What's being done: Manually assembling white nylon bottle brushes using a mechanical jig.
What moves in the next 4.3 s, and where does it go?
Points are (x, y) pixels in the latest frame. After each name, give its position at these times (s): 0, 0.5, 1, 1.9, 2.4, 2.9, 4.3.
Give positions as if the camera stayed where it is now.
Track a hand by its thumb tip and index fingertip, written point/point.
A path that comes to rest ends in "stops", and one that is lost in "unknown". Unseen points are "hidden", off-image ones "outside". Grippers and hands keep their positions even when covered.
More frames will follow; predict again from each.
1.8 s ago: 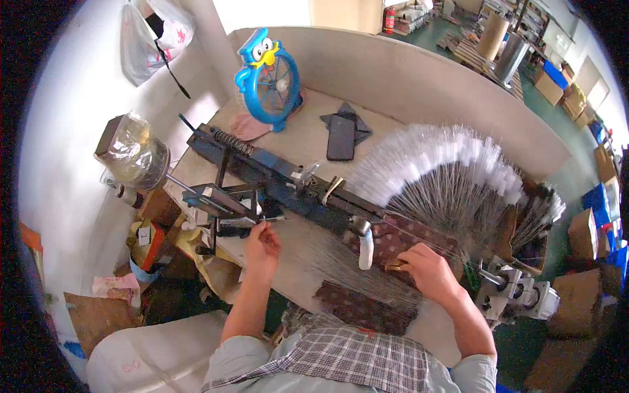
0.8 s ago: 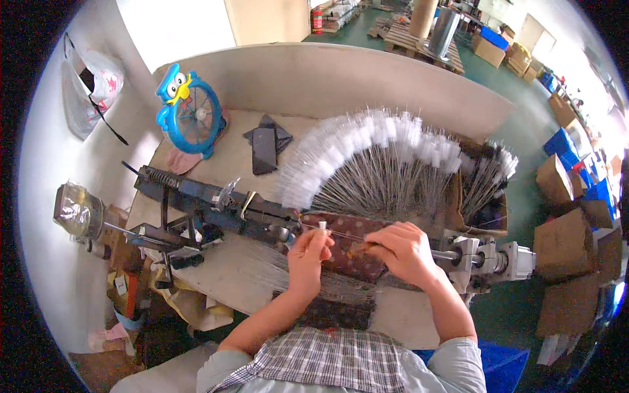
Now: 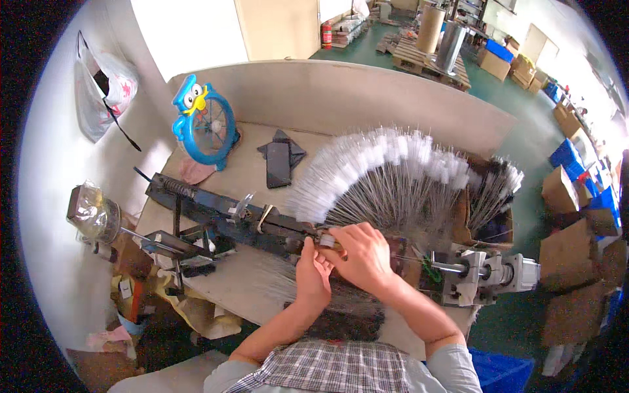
left hand: (306, 238)/(327, 236) (325, 245)/(327, 243) (327, 244)/(330, 241) (317, 242)/(326, 245) (325, 245)/(329, 240) (320, 244)/(326, 241) (294, 242)/(326, 238)
right hand: (330, 250)/(335, 235) (340, 253)/(339, 240) (339, 252)/(333, 238) (336, 254)/(335, 237) (341, 251)/(340, 237) (338, 250)/(339, 238) (359, 261)/(360, 253)

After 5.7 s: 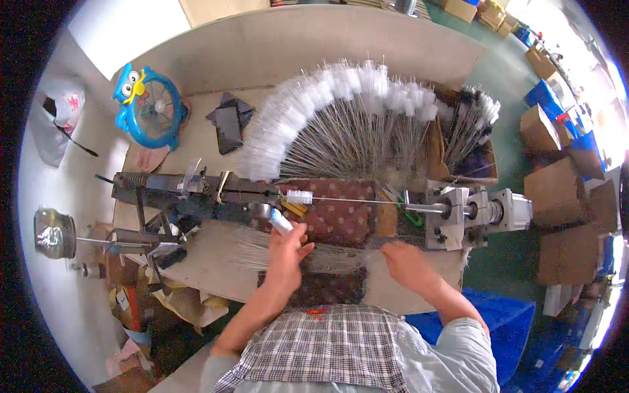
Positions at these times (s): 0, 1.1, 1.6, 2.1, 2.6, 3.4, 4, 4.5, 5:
white-wrapped jig lever handle: (281, 223) (225, 226) (225, 226) (282, 228) (274, 220) (271, 228) stops
small yellow bristle holder tool: (294, 207) (294, 207) (294, 207) (294, 207) (300, 213) (311, 224) (336, 205) (294, 191) hidden
white nylon bristle tuft / brush head: hidden hidden hidden hidden hidden (195, 233) (319, 196) (293, 195) (290, 195)
left hand: (292, 226)/(296, 227) (363, 177)/(369, 159) (256, 231)/(267, 233) (292, 226)/(283, 231) (293, 229)/(278, 222) (192, 239)/(197, 240) (315, 205)/(319, 205) (286, 202)/(294, 206) (268, 201)/(285, 195)
right hand: (389, 260)/(382, 255) (396, 204)/(397, 200) (278, 200)/(280, 194) (287, 198)/(286, 193) (301, 208)/(296, 192) (323, 227)/(313, 216) (350, 209)/(347, 196) (301, 192)/(302, 188) (288, 205)/(290, 185)

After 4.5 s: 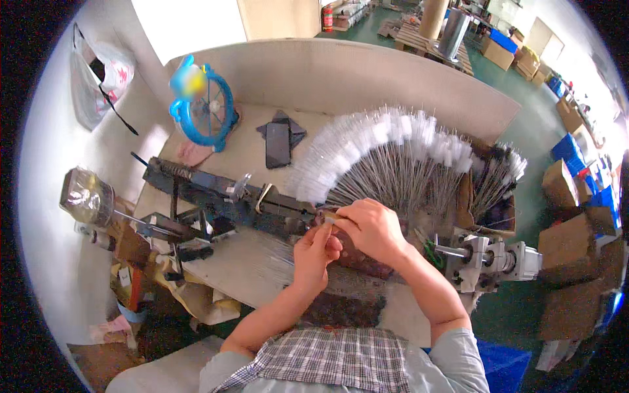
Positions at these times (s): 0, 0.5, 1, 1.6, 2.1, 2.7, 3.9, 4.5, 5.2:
white-wrapped jig lever handle: (314, 248) (314, 248) (314, 248) (314, 248) (314, 248) (314, 248) (314, 248) (290, 233) (274, 236)
small yellow bristle holder tool: (332, 218) hidden hidden hidden hidden (338, 225) (336, 244) stops
white nylon bristle tuft / brush head: (328, 222) (324, 221) (329, 223) (327, 222) (331, 223) (332, 227) (345, 226) (345, 226) (346, 232)
left hand: (325, 228)/(331, 232) (308, 224)/(324, 221) (327, 228)/(330, 224) (321, 229)/(330, 225) (325, 228)/(333, 223) (298, 225)/(327, 219) (171, 265)/(181, 265) (277, 214)/(297, 227) (416, 246)/(421, 233)
right hand: (341, 221)/(342, 217) (326, 231)/(331, 213) (346, 234)/(343, 222) (340, 235)/(335, 221) (344, 236)/(341, 218) (361, 242)/(362, 233) (402, 277)/(398, 275) (395, 290)/(390, 280) (445, 235)/(443, 222)

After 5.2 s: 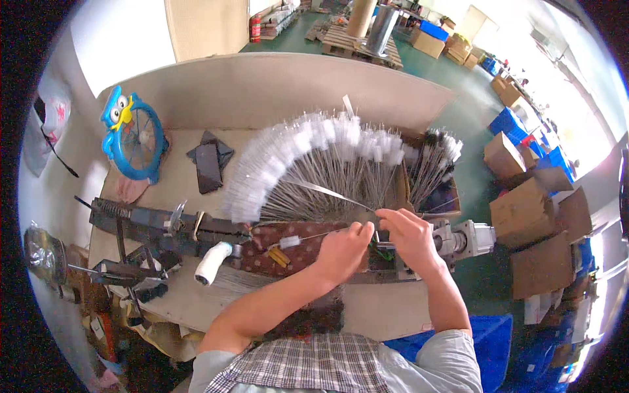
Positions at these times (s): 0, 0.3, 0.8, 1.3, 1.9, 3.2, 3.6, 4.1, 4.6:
white-wrapped jig lever handle: (212, 263) (212, 263) (212, 263) (212, 263) (263, 265) (252, 266) stops
small yellow bristle holder tool: (278, 257) (278, 257) (278, 257) (278, 257) hidden (284, 248) (298, 259) (325, 239) (326, 248)
white nylon bristle tuft / brush head: (290, 242) (279, 241) (310, 210) hidden hidden hidden hidden hidden hidden
white nylon bristle tuft / brush head: hidden hidden hidden hidden hidden (171, 269) (195, 273) (303, 237) (291, 235)
thin metal wire stem: (324, 234) (301, 238) hidden hidden hidden hidden hidden hidden hidden
thin metal wire stem: (336, 196) (361, 222) (363, 224) (351, 240) (342, 242) (294, 242) stops
left hand: (362, 244)/(364, 230) (340, 237)/(342, 234) (341, 200)/(340, 199) (271, 277)/(269, 275) (263, 261)/(259, 266) (169, 272)/(177, 274) (189, 279)/(194, 282) (301, 244)/(306, 244) (292, 243)/(297, 242)
right hand: (388, 228)/(384, 216) (385, 229)/(383, 223) (368, 232)/(366, 228) (277, 244)/(278, 239) (271, 244)/(264, 232) (280, 256)/(284, 238) (308, 260)/(303, 249) (336, 241)/(332, 232) (337, 246)/(333, 235)

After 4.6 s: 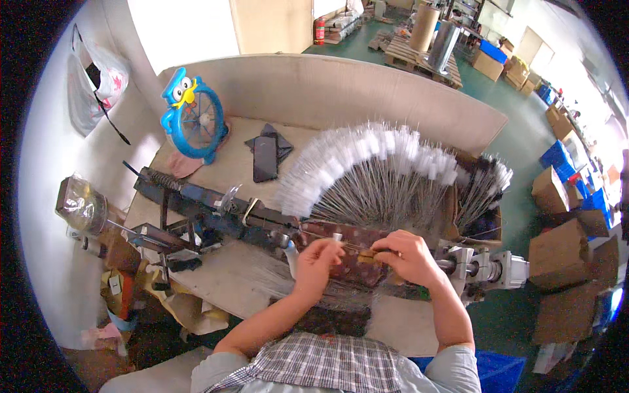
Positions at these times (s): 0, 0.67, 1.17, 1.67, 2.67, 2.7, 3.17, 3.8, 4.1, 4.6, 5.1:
white-wrapped jig lever handle: (292, 258) (292, 258) (292, 258) (292, 258) (292, 258) (292, 258) (292, 258) (292, 258) (292, 258) (292, 258) (307, 260)
small yellow bristle holder tool: (368, 256) (323, 239) hidden hidden hidden hidden hidden (318, 243) stops
white nylon bristle tuft / brush head: (337, 238) (312, 234) (312, 236) (312, 238) (315, 236) (314, 236) (317, 236) (323, 236) (331, 236) stops
black bristle dispenser handle: (162, 286) (162, 286) (162, 286) (162, 286) (162, 286) (162, 286) (162, 286) (162, 286) (162, 286) (156, 275) (162, 286)
left hand: (337, 245)/(342, 246) (304, 235)/(320, 242) (305, 237)/(311, 237) (317, 240)/(318, 240) (310, 243)/(316, 237) (311, 242)/(317, 237) (312, 239)/(318, 234) (291, 241)/(315, 238) (238, 265)/(242, 261) (155, 272)/(164, 272) (315, 261)/(312, 259)
right hand: (379, 256)/(378, 244) (326, 236)/(325, 229) (322, 245)/(322, 231) (329, 248)/(325, 233) unknown

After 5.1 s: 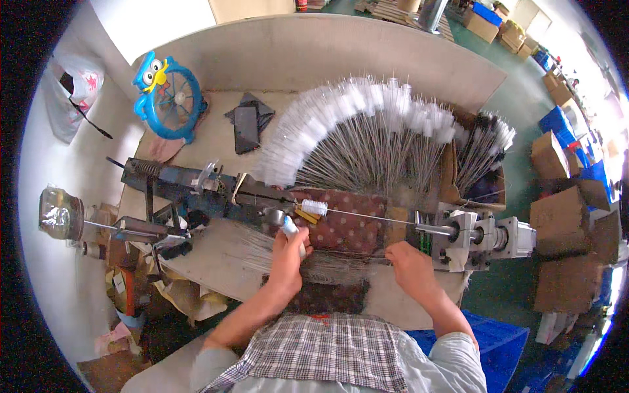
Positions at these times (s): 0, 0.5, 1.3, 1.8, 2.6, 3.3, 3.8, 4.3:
white-wrapped jig lever handle: (293, 234) (237, 231) (237, 231) (237, 231) (237, 231) (282, 237) stops
small yellow bristle holder tool: (307, 214) (307, 214) (307, 214) (307, 214) (307, 214) (307, 214) (312, 222) (317, 230)
thin metal wire stem: hidden hidden hidden (371, 193) (377, 223) (303, 203) (350, 213) (350, 213)
left hand: (303, 234)/(300, 231) (304, 263)/(320, 275) (397, 175)/(401, 169) (311, 265)/(320, 257) (276, 249)/(279, 246) (299, 231)/(304, 229) (283, 236)/(275, 234) (180, 270)/(183, 270)
right hand: (391, 259)/(390, 253) (389, 269)/(381, 258) (386, 270)/(382, 260) (425, 210)/(424, 203) (292, 211)/(293, 205) (315, 212)/(314, 204) (315, 238)/(312, 227) (331, 230)/(324, 220)

